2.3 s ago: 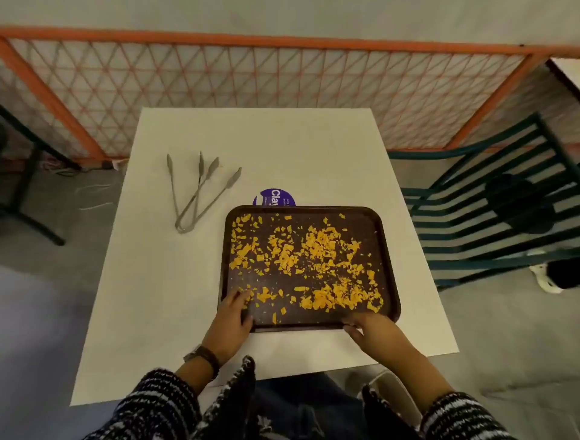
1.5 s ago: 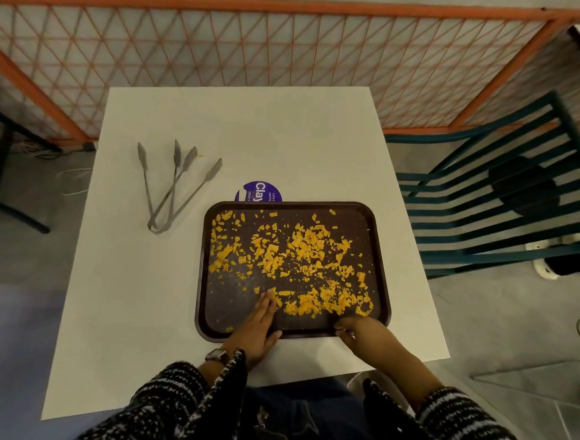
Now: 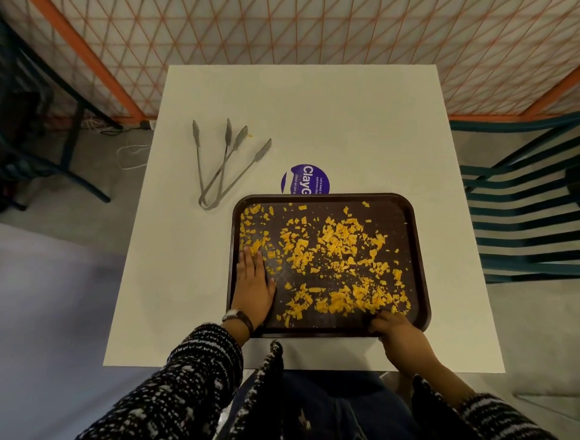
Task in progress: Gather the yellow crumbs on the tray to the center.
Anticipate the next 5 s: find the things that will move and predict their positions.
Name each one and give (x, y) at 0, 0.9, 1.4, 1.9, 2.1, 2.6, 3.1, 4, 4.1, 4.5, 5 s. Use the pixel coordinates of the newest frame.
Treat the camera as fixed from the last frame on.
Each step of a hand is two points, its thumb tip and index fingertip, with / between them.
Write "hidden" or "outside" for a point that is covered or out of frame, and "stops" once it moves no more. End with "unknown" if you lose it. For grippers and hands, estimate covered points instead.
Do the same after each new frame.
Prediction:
left hand: (270, 272)/(254, 248) (290, 302)/(261, 276) (282, 271)/(260, 243) (300, 271)/(283, 242) (304, 276)/(297, 250) (274, 239)/(256, 220) (283, 244)/(274, 222) (285, 237)/(279, 216) (275, 227)/(266, 205) (283, 231)/(273, 207) (275, 236)/(266, 216)
right hand: (379, 333)/(366, 328) (380, 333)/(367, 327) (381, 331)/(368, 327) (381, 336)/(368, 332) (382, 337)/(368, 332) (381, 340)/(368, 334) (383, 341)/(369, 335) (380, 351)/(368, 340) (382, 341)/(369, 336) (380, 336)/(367, 331) (380, 343)/(368, 336)

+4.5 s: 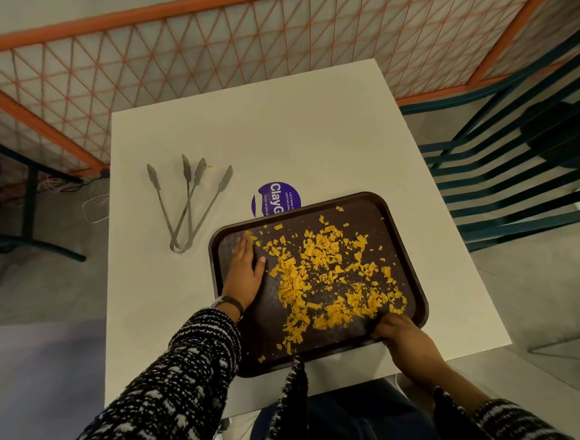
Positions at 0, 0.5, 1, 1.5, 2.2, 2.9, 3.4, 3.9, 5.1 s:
dark brown serving tray: (315, 279) (317, 279) (314, 279) (312, 280) (312, 280) (310, 279) (310, 277) (307, 277) (304, 280)
yellow crumbs: (326, 277) (326, 278) (331, 277) (322, 280) (318, 281) (312, 280) (311, 281) (308, 282) (304, 293)
left hand: (263, 256)/(247, 234) (256, 264)/(242, 246) (289, 281)/(285, 257) (278, 280)/(269, 263) (258, 298)/(264, 284) (259, 306)/(247, 279) (255, 304)/(248, 278) (220, 301)/(222, 294) (214, 312)/(207, 300)
right hand: (384, 339)/(370, 337) (386, 346)/(372, 342) (376, 338)/(369, 335) (367, 275)/(379, 249) (358, 268)/(367, 239) (332, 280)/(336, 248) (333, 260)/(342, 232) (325, 251)/(329, 223) (301, 249)/(309, 218)

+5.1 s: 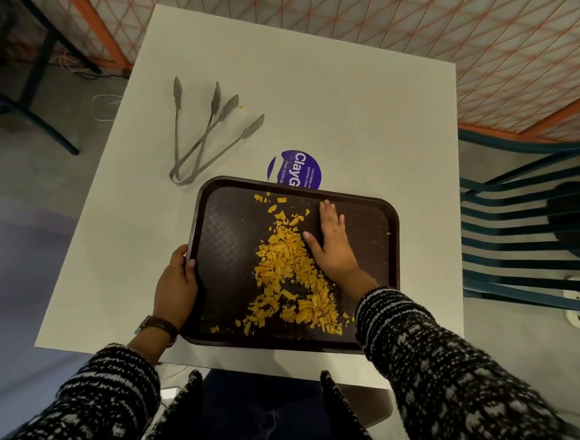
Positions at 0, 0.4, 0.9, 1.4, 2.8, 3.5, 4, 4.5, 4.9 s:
dark brown serving tray: (295, 262) (293, 271) (291, 273) (289, 272) (290, 273) (298, 278) stops
yellow crumbs: (289, 275) (281, 289) (284, 293) (285, 292) (287, 293) stops
left hand: (193, 258)/(189, 244) (191, 262)/(190, 249) (188, 266)/(188, 252) (187, 267)/(187, 253) (190, 265)/(189, 253) (198, 265)/(197, 253) (198, 267)/(197, 254) stops
right hand: (305, 231)/(323, 203) (270, 250)/(271, 220) (256, 244)/(254, 212) (260, 238)/(261, 205) (328, 255)/(336, 234) (315, 279)/(336, 252) (360, 305)/(375, 283) (332, 297)/(357, 283) (350, 306)/(374, 296)

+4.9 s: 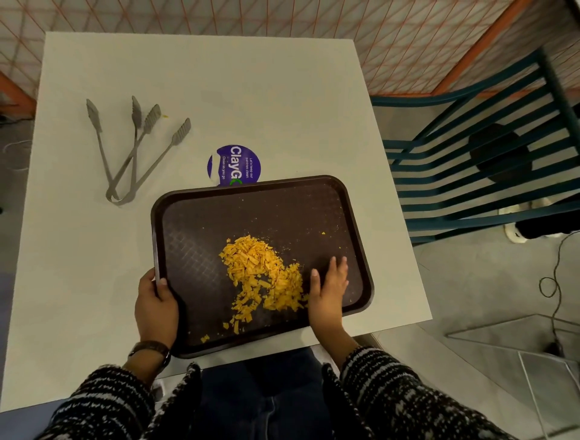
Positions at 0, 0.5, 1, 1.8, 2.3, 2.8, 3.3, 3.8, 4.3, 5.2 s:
dark brown serving tray: (260, 262) (263, 260) (264, 261) (264, 256) (263, 257) (260, 254) (261, 253) (262, 253) (258, 249) (254, 249)
yellow crumbs: (258, 276) (253, 270) (262, 276) (260, 271) (253, 271) (259, 273) (257, 273) (254, 272) (246, 265) (254, 257)
left hand: (161, 278)/(158, 269) (165, 283)/(161, 272) (166, 280)/(162, 269) (164, 271)/(158, 259) (161, 274)/(165, 261) (161, 274)/(166, 262) (161, 275)/(165, 262) (160, 274)/(162, 259) (154, 273)/(155, 257) (153, 275)/(156, 261)
right hand: (314, 269)/(334, 256) (267, 269)/(292, 253) (324, 266)/(347, 265) (322, 239)/(339, 223) (269, 256)/(273, 233) (324, 303)/(319, 246) (276, 286)/(277, 226) (273, 312)/(272, 253) (249, 314)/(242, 259) (222, 322)/(209, 271)

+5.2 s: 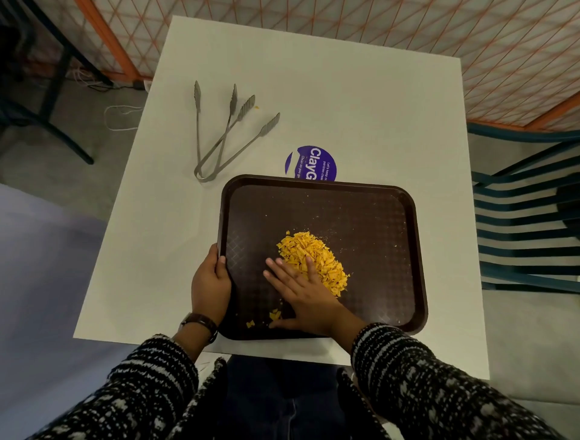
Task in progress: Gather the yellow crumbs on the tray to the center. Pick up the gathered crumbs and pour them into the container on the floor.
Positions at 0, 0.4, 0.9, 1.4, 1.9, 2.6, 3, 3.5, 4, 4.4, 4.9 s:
yellow crumbs: (313, 262) (314, 262) (311, 269) (315, 267) (320, 263) (303, 270) (306, 267) (313, 268) (315, 246) (311, 252) (310, 248)
left hand: (221, 256)/(226, 242) (220, 256)/(226, 243) (217, 257)/(224, 244) (218, 256)/(221, 242) (214, 257)/(217, 241) (215, 257)/(218, 244) (216, 254)/(213, 237) (305, 246)/(304, 227) (316, 252)/(320, 238) (302, 240)/(312, 229) (296, 234)/(312, 227)
right hand: (271, 317)/(270, 264) (286, 289)/(271, 257) (241, 318)/(239, 265) (271, 279)/(259, 244) (280, 260)/(282, 233) (308, 239)/(303, 223) (347, 269)/(347, 252) (327, 276)/(338, 257) (310, 258)/(322, 243) (322, 246)/(316, 236) (325, 233)/(311, 231)

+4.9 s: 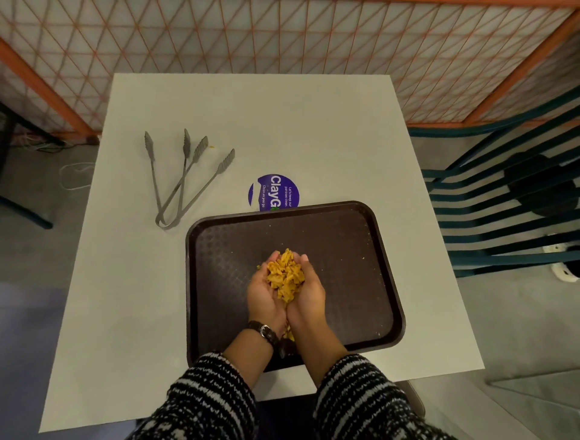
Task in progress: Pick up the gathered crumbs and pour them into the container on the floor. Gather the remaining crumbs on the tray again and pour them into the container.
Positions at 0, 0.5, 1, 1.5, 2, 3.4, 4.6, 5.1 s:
yellow crumbs: (285, 275) (300, 271) (345, 315) outside (431, 419) outside hidden hidden
left hand: (269, 265)/(283, 253) (284, 254)/(299, 245) (325, 293)/(342, 281) (453, 430)/(467, 421) (433, 410)/(437, 409) (374, 437)/(371, 404) (218, 295)/(230, 285) (208, 287)/(220, 275)
right hand: (297, 257)/(284, 258) (312, 253)/(297, 250) (354, 291)/(343, 289) (468, 415)/(465, 422) (434, 410)/(424, 405) (470, 438)/(443, 429) (272, 325)/(278, 273) (250, 351)/(239, 317)

